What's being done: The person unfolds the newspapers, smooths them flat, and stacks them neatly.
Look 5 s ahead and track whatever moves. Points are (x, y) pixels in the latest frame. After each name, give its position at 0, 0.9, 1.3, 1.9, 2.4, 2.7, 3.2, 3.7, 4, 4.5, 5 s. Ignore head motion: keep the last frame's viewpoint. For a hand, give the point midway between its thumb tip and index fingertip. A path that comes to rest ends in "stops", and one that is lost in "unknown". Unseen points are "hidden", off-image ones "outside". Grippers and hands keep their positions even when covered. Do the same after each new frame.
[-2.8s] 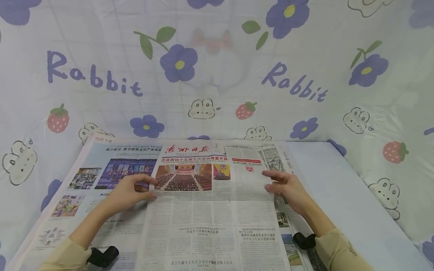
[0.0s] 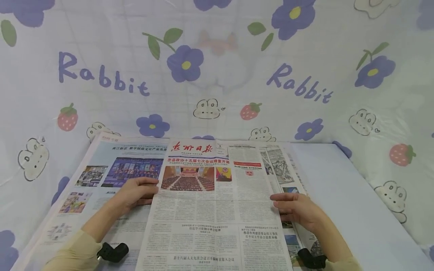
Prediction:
left hand: (169, 180) (274, 213) (275, 211) (274, 209) (273, 208) (272, 207) (272, 206) (272, 208) (273, 207) (269, 215) (268, 211)
right hand: (270, 193) (276, 205) (275, 207) (273, 205) (273, 204) (272, 206) (273, 207) (273, 206) (270, 209) stops

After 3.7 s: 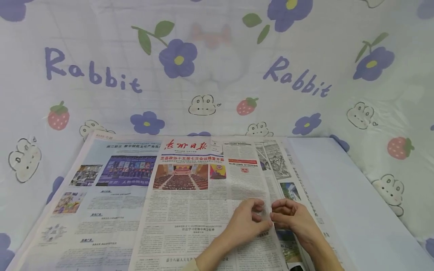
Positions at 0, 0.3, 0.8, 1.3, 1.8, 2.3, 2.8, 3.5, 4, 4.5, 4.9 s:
newspaper with red masthead: (207, 199) (207, 200) (207, 200) (208, 202) (208, 201) (210, 201) (226, 207) (203, 201) (184, 200) (170, 201) (172, 199)
left hand: (268, 205) (268, 204) (264, 212) (264, 208) (262, 208) (263, 192) (233, 171) (164, 161) (125, 167) (96, 174) (80, 187)
right hand: (269, 203) (266, 205) (266, 207) (265, 207) (264, 209) (271, 206) (274, 206) (276, 204) (279, 203) (283, 200) (286, 203)

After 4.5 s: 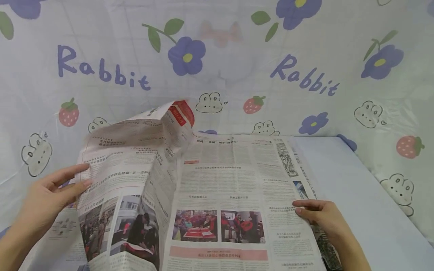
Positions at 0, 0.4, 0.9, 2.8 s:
newspaper with red masthead: (178, 197) (180, 195) (185, 196) (193, 196)
left hand: (106, 170) (90, 183) (85, 199) (79, 206)
right hand: (290, 199) (293, 201) (298, 202) (308, 198)

